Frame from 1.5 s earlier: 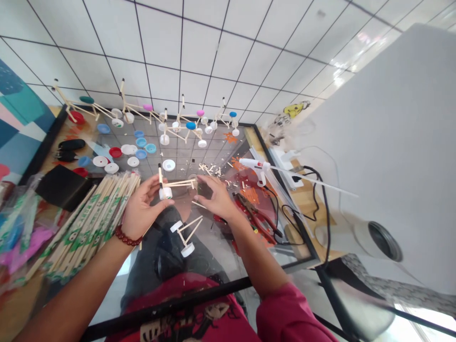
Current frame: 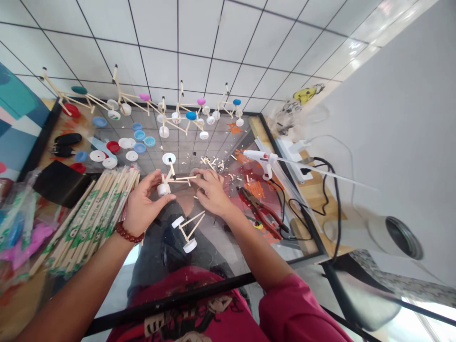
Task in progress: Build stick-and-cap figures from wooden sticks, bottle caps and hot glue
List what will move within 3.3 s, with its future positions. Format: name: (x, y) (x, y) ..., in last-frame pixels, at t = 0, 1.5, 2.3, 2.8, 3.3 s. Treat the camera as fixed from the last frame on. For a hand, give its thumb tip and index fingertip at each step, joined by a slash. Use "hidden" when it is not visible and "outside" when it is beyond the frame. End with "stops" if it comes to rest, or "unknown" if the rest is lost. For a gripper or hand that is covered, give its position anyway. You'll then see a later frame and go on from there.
right hand: (201, 191)/(186, 182) (203, 280)/(200, 264) (209, 170)/(207, 172) (194, 185)/(198, 182) (192, 184)/(194, 182)

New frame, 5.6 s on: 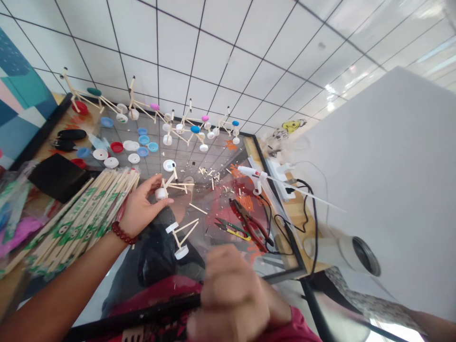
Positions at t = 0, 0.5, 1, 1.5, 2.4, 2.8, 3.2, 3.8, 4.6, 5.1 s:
short wooden stick: hidden hidden hidden hidden hidden (137, 238) (134, 244) (149, 237) hidden hidden

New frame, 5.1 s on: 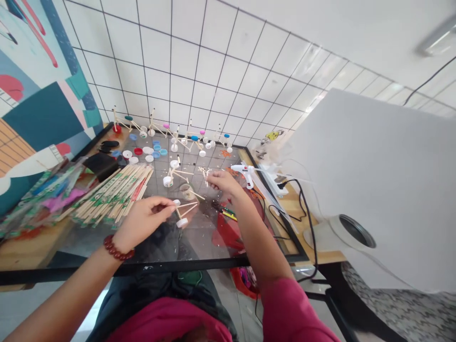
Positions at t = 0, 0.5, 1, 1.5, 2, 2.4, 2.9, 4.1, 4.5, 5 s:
short wooden stick: hidden (195, 195) (190, 198) (190, 203) (191, 198) (190, 203) hidden hidden hidden hidden
short wooden stick: (207, 178) (196, 190) (192, 199) (191, 201) (192, 196) (193, 198) (194, 195) hidden (197, 205) (208, 188)
left hand: (178, 205)/(175, 207) (200, 191)/(195, 192) (199, 196)/(191, 199) (201, 205)/(192, 205) (197, 204)/(192, 200) (199, 204)/(194, 204) (191, 199)/(194, 202) (198, 220)/(208, 225) (193, 205)/(199, 209) (177, 188)/(177, 183)
right hand: (203, 180)/(207, 186) (190, 194)/(195, 197) (188, 207)/(192, 189) (187, 214)/(184, 193) (195, 197)/(188, 193) (193, 197)/(193, 198) (193, 197)/(192, 198) (208, 204)/(214, 213) (201, 198)/(200, 211) (210, 180)/(211, 186)

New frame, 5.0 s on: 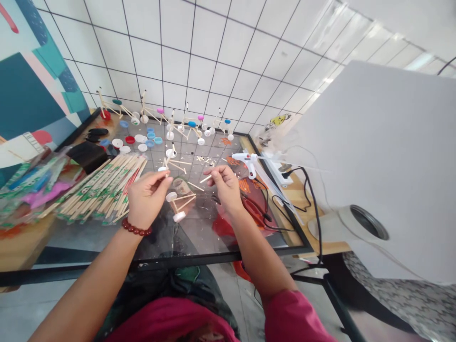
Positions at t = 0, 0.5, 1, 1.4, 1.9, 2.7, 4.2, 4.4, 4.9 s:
white hot glue gun: (246, 160) (246, 160) (246, 160) (248, 159) (246, 157) (228, 162) (223, 164) stops
short wooden stick: (206, 179) (209, 177) (201, 185) (184, 175) (182, 173) (188, 173) stops
left hand: (171, 180)/(171, 174) (145, 184)/(147, 183) (207, 191)/(202, 194) (195, 180)/(191, 178) (194, 179)/(191, 175) (196, 178)/(194, 181) (194, 177)/(187, 177) stops
right hand: (207, 170)/(209, 177) (209, 169)/(208, 170) (201, 177)/(200, 180) (250, 167)/(260, 162) (242, 162)/(245, 158) (222, 171)/(225, 168) (216, 175)/(220, 171) (217, 174)/(219, 170) (218, 173)/(219, 167)

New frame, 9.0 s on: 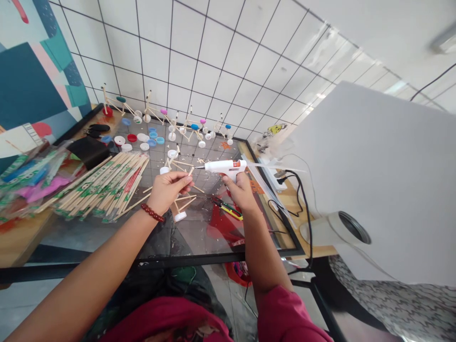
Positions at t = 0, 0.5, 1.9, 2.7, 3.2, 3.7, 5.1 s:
white hot glue gun: (226, 167) (226, 167) (224, 169) (243, 157) (243, 162) stops
short wooden stick: (191, 172) (192, 172) (191, 173) (191, 172) (193, 173) (200, 178) (196, 183)
left hand: (198, 177)/(192, 177) (199, 177)/(192, 178) (199, 178)/(190, 178) (200, 177)/(192, 179) (202, 178)/(194, 180) (206, 185)/(201, 187) (204, 183)/(198, 191)
right hand: (222, 176)/(221, 172) (221, 175)/(221, 173) (221, 177)/(220, 175) (239, 164)/(243, 158) (237, 170)/(242, 165) (220, 180)/(218, 183) (200, 190)/(201, 189)

